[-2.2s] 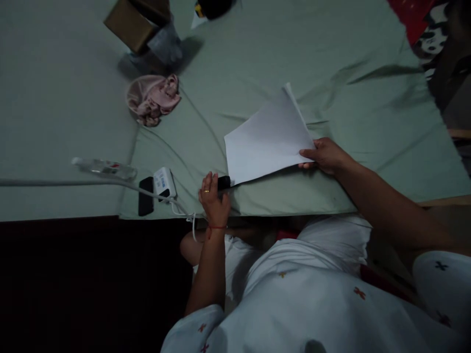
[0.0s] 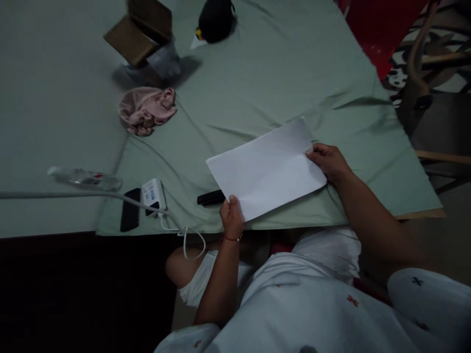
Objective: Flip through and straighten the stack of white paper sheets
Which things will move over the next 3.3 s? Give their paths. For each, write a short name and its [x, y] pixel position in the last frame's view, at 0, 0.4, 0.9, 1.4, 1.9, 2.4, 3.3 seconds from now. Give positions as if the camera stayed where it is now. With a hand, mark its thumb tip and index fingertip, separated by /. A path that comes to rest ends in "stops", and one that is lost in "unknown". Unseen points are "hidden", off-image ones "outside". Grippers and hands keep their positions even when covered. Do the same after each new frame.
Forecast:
stack of white paper sheets: [267, 172] [268, 172] [270, 164] [272, 160] [275, 152] [272, 164] [275, 166]
left hand: [231, 195]/[240, 192] [232, 195]/[240, 192] [239, 197]/[240, 193] [239, 196]/[240, 198] [234, 196]/[239, 204] [233, 195]/[235, 200] [237, 195]/[233, 195]
right hand: [305, 155]/[307, 154] [303, 155]/[305, 155] [306, 150]/[310, 151] [309, 146]/[316, 151] [311, 143]/[320, 150] [308, 148]/[313, 151] [309, 148]/[312, 149]

